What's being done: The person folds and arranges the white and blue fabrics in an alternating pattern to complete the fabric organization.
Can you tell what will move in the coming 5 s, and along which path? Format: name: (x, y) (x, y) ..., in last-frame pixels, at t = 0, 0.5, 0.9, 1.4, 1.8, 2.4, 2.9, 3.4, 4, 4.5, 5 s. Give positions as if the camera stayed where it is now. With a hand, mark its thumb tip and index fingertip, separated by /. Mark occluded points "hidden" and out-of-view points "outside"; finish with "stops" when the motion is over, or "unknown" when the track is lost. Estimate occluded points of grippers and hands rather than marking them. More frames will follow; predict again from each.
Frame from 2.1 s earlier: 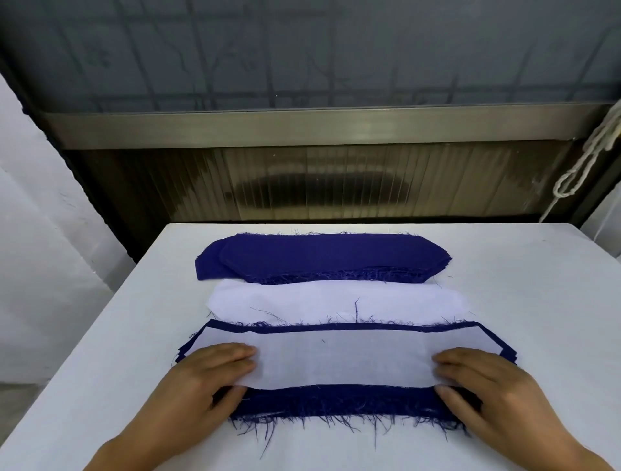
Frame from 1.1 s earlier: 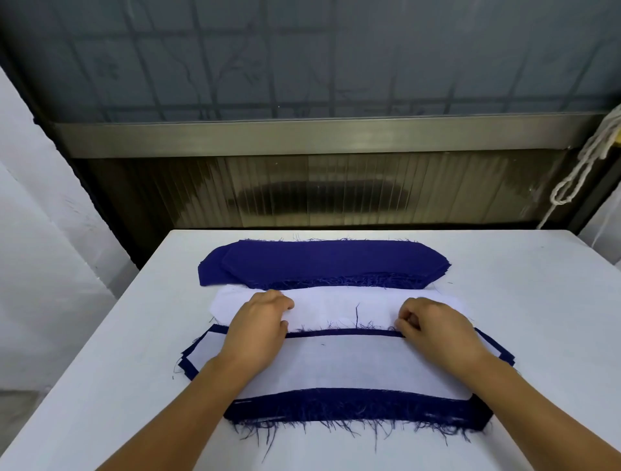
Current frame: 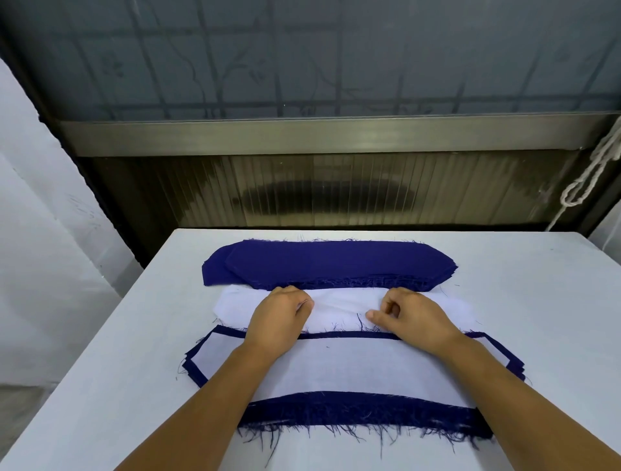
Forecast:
white fabric piece: (344, 309) (347, 307) (340, 303) (343, 345) (344, 319) (349, 362) stops
left hand: (305, 298)/(307, 310) (296, 304)/(305, 303) (256, 305)/(271, 297) (256, 325)/(259, 330) (234, 350)/(252, 336) (238, 380)/(254, 374) (295, 352)/(291, 351) (291, 327)/(289, 334) (298, 275)/(296, 252) (282, 287)/(289, 287) (288, 272)/(291, 279)
right hand: (369, 312)/(387, 317) (395, 300)/(392, 304) (427, 299)/(423, 306) (435, 317)/(438, 327) (450, 339)/(437, 334) (448, 383)/(438, 378) (413, 365)/(412, 369) (412, 335)/(429, 348) (396, 279)/(393, 260) (402, 273)/(396, 269) (401, 272)/(396, 272)

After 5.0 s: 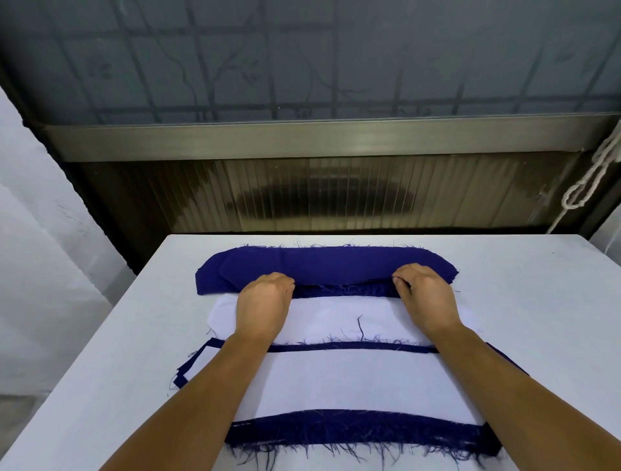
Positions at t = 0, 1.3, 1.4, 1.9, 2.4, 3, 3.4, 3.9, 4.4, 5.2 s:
blue fabric piece: (338, 265) (340, 264) (340, 266) (338, 317) (344, 305) (350, 381) stops
blue fabric piece: hidden hidden hidden (336, 279) (336, 279) (336, 279) (336, 279) (336, 279) (335, 279) (346, 263)
left hand: (284, 281)/(288, 288) (273, 280)/(278, 268) (268, 271)/(272, 261) (243, 305)/(251, 303) (240, 306)/(246, 301) (242, 400)/(249, 394) (270, 398)/(266, 395) (259, 368)/(263, 343) (295, 311)/(284, 290) (256, 280)/(264, 274)
right hand: (401, 279)/(396, 279) (408, 263)/(403, 260) (412, 257)/(407, 256) (429, 293)/(420, 293) (455, 299)/(450, 303) (464, 405)/(453, 405) (429, 406)/(430, 398) (476, 388)/(480, 390) (374, 317)/(393, 307) (446, 244)/(443, 244)

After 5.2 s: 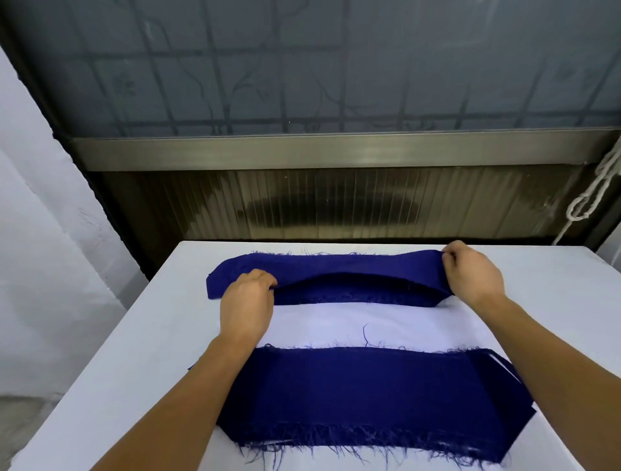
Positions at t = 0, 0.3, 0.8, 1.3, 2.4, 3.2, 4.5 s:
blue fabric piece: (352, 270) (343, 284) (344, 280) (348, 332) (355, 384) stops
left hand: (264, 285)/(273, 280) (277, 300)/(281, 282) (273, 291)/(275, 285) (248, 320)/(257, 322) (238, 397)/(246, 393) (313, 362)/(291, 376) (327, 347)/(323, 329)
right hand: (451, 253)/(447, 254) (392, 299)/(397, 282) (415, 290)/(410, 287) (451, 324)/(443, 331) (481, 408)/(458, 396) (402, 367)/(403, 376) (398, 313)/(410, 331)

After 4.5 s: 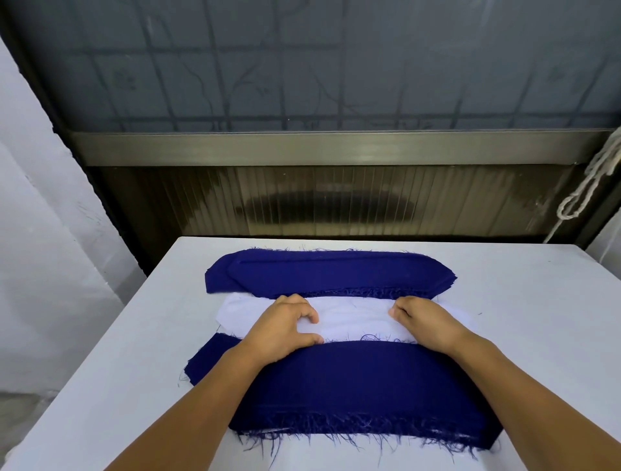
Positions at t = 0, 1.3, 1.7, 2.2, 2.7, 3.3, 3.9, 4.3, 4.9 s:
white fabric piece: (347, 319) (348, 317) (340, 336) (348, 311) (350, 374) (349, 378) stops
left hand: (324, 340)/(320, 322) (282, 310)/(288, 309) (243, 319)/(252, 317) (245, 315)/(248, 314) (239, 390)/(249, 388) (255, 397)/(251, 393) (303, 331)/(306, 333) (307, 322)/(306, 312) (317, 327)/(313, 323)
right hand: (394, 307)/(405, 324) (410, 308)/(406, 312) (444, 331)/(441, 338) (461, 312)/(446, 315) (458, 398)/(443, 393) (450, 403)/(443, 392) (396, 345)/(402, 354) (399, 319)/(400, 322) (388, 309)/(391, 318)

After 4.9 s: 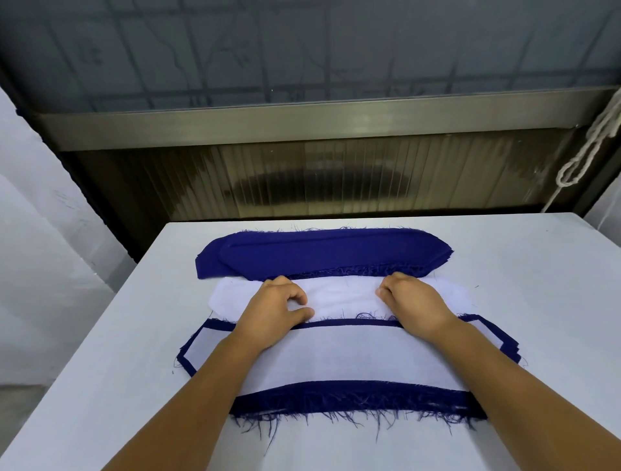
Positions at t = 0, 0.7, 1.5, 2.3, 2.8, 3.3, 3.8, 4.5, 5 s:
white fabric piece: (343, 297) (342, 296) (338, 344) (343, 352) stops
left hand: (312, 308)/(307, 304) (296, 301)/(299, 297) (247, 327)/(251, 328) (243, 367)/(249, 365) (292, 333)/(281, 341) (289, 300)/(287, 305) (289, 271)/(285, 246) (272, 272)/(279, 278) (277, 269)/(282, 262)
right hand: (384, 286)/(387, 295) (390, 285)/(388, 289) (426, 319)/(431, 328) (452, 367)/(440, 361) (407, 328)/(406, 336) (400, 306)/(404, 315) (388, 268)/(384, 249) (400, 264)/(394, 267) (402, 262)/(394, 259)

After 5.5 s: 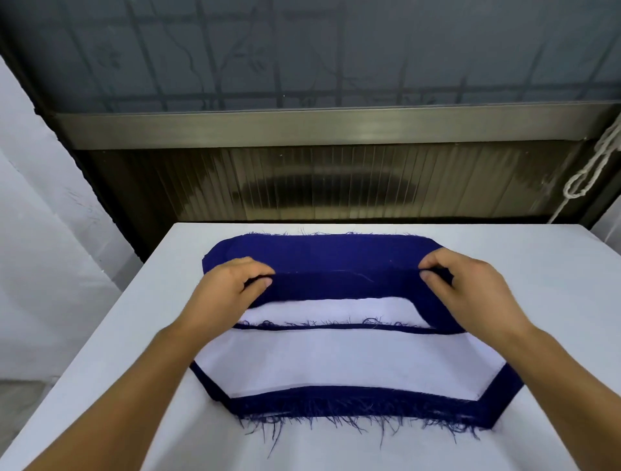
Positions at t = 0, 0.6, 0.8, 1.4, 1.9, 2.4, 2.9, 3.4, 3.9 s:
blue fabric piece: (344, 285) (345, 280) (347, 309) (349, 360) stops
left hand: (265, 277)/(275, 272) (255, 283)/(264, 280) (251, 313)/(254, 315) (252, 373)/(257, 372) (265, 380)/(258, 382) (319, 322)/(299, 337) (302, 278)/(302, 258) (294, 269)/(300, 264) (294, 267)/(298, 271)
right hand: (425, 272)/(420, 273) (440, 275)/(428, 272) (469, 315)/(448, 305) (453, 377)/(440, 373) (441, 383)/(440, 388) (396, 321)/(401, 332) (398, 277)/(394, 266) (398, 265)/(391, 261) (399, 265)/(394, 267)

